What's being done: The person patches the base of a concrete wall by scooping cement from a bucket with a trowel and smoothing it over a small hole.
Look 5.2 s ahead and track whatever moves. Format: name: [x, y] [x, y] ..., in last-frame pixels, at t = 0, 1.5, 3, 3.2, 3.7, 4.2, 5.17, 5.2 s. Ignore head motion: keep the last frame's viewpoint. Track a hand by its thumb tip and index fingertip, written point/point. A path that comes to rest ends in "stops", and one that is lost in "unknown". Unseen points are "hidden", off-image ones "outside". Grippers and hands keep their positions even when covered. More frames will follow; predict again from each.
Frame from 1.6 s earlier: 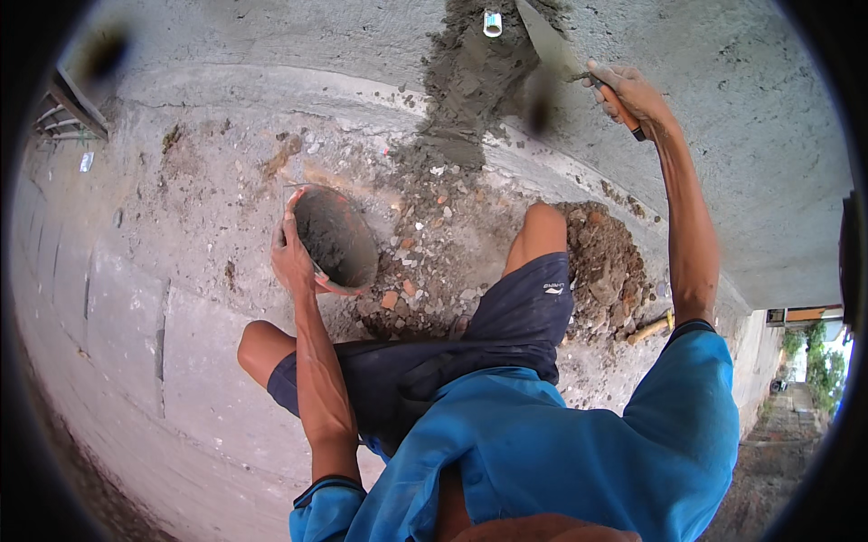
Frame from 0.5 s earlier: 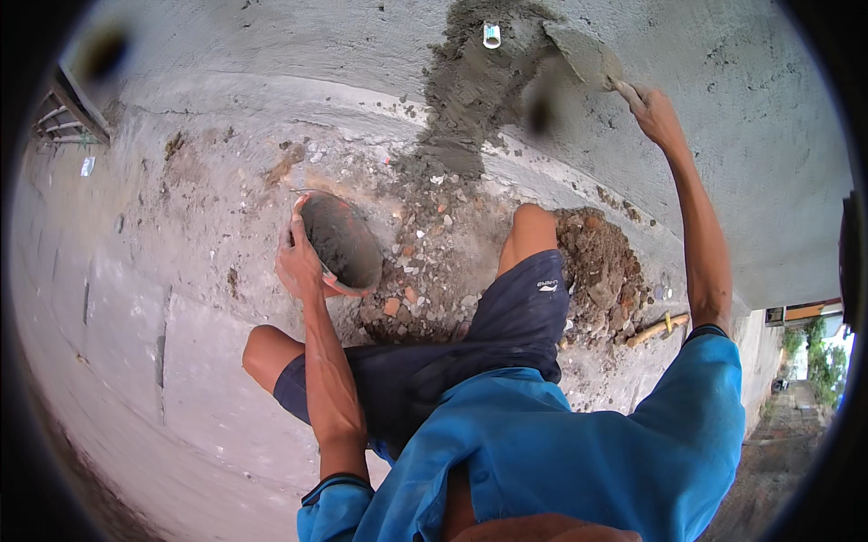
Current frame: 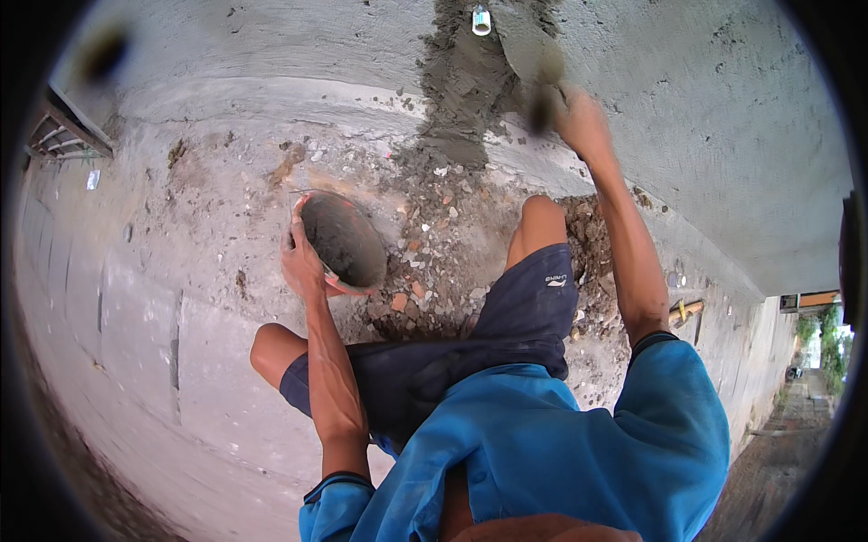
trowel with orange handle: [537, 65] [440, 64] [487, 150] [504, 128] [571, 62] [477, 142] [543, 145] [541, 146]
right hand: [545, 89]/[555, 90] [409, 78]/[417, 76] [495, 170]/[502, 166] [508, 150]/[518, 149] [585, 86]/[594, 81] [488, 145]/[497, 139] [549, 179]/[559, 171] [543, 184]/[553, 174]

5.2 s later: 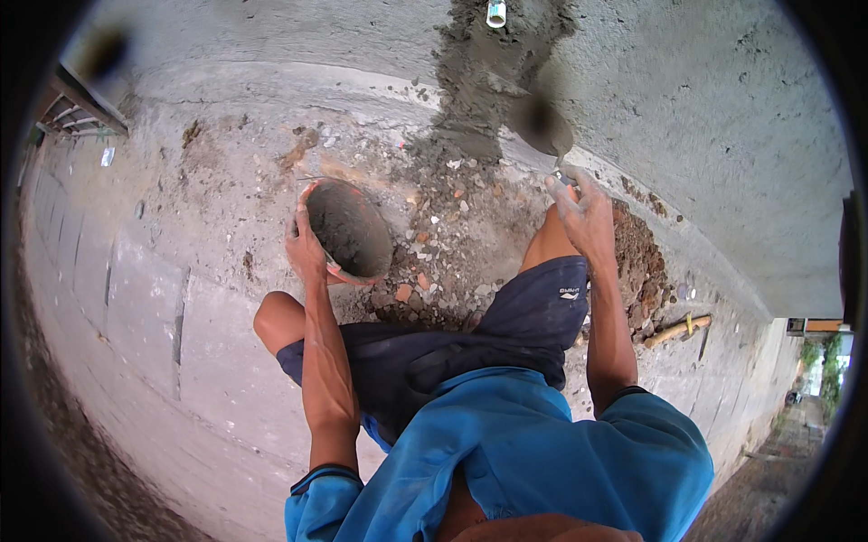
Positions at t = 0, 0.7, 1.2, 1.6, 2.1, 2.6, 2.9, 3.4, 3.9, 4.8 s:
trowel with orange handle: [553, 142] [467, 163] [484, 90] [552, 56] [573, 166] [438, 227] [378, 216] [374, 246] [376, 273] [511, 187]
orange cement bucket: [349, 230] [343, 233] [343, 234] [343, 232] [347, 231] [344, 238] [348, 245] [351, 246] [344, 247] [330, 252]
left hand: [301, 208]/[304, 209] [295, 210]/[303, 204] [294, 209]/[299, 205] [296, 209]/[303, 201] [301, 210]/[302, 214] [304, 216]/[304, 217] [305, 223]/[309, 221] [315, 223]/[308, 221] [298, 220]/[315, 205] [267, 241]/[280, 234]
right hand: [553, 181]/[565, 171] [479, 160]/[468, 172] [492, 87]/[482, 93] [571, 37]/[555, 44] [546, 206]/[538, 202] [453, 252]/[462, 249] [404, 239]/[407, 235] [395, 255]/[407, 252] [398, 279]/[415, 277] [533, 191]/[535, 205]

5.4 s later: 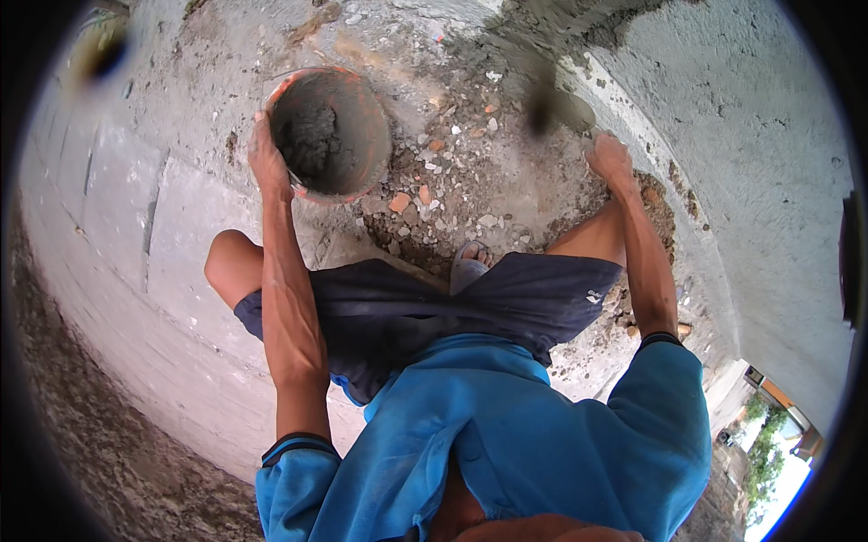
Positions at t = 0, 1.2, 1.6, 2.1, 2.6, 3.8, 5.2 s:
trowel with orange handle: [576, 117] [346, 175] [382, 205] [592, 137] [551, 99] [368, 127] [370, 149]
orange cement bucket: [328, 135] [338, 139] [322, 139] [331, 137] [330, 137] [346, 137] [335, 138]
left hand: [256, 115]/[277, 106] [280, 114]/[294, 106] [249, 124]/[278, 104] [263, 117]/[278, 109] [266, 117]/[282, 108] [292, 116]/[303, 108] [271, 117]/[289, 107]
right hand: [585, 140]/[594, 139] [367, 191]/[379, 189] [433, 207]/[430, 209] [621, 141]/[608, 160] [554, 113]/[562, 110] [388, 158]/[389, 148] [400, 181]/[414, 166]

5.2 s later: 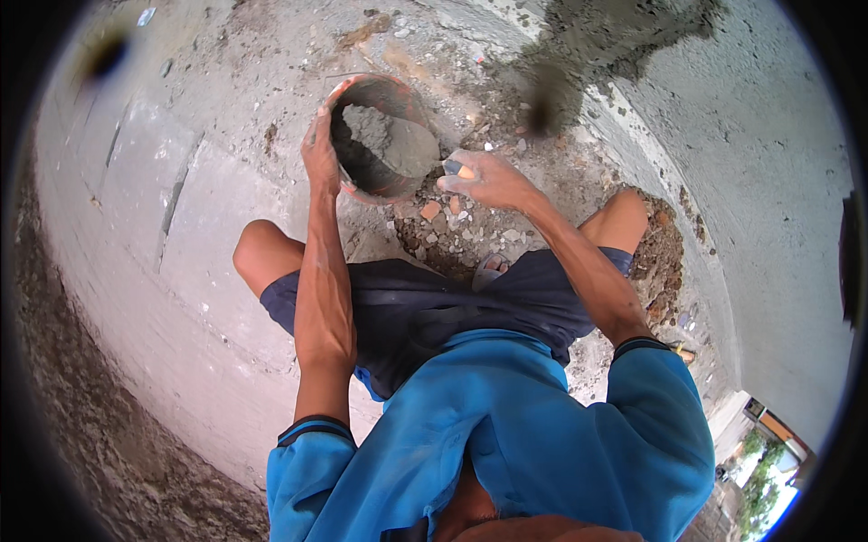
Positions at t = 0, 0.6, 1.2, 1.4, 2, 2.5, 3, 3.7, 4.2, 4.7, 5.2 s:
trowel with orange handle: [414, 150] [596, 94] [437, 126] [392, 171] [448, 133] [659, 290] [507, 132] [604, 141] [600, 90] [584, 104] [578, 107]
left hand: [322, 109]/[337, 104] [299, 115]/[318, 106] [344, 105]/[358, 93] [337, 114]/[348, 106] [322, 109]/[339, 101] [333, 115]/[340, 109] [336, 113]/[345, 104] stops
right hand: [441, 182]/[451, 172] [637, 112]/[619, 122] [464, 154]/[462, 149] [416, 190]/[420, 189] [474, 167]/[453, 165] [646, 246]/[643, 251] [461, 150]/[464, 151] [607, 180]/[617, 168] [605, 115]/[612, 113] [587, 128]/[595, 123] [584, 125]/[589, 123]

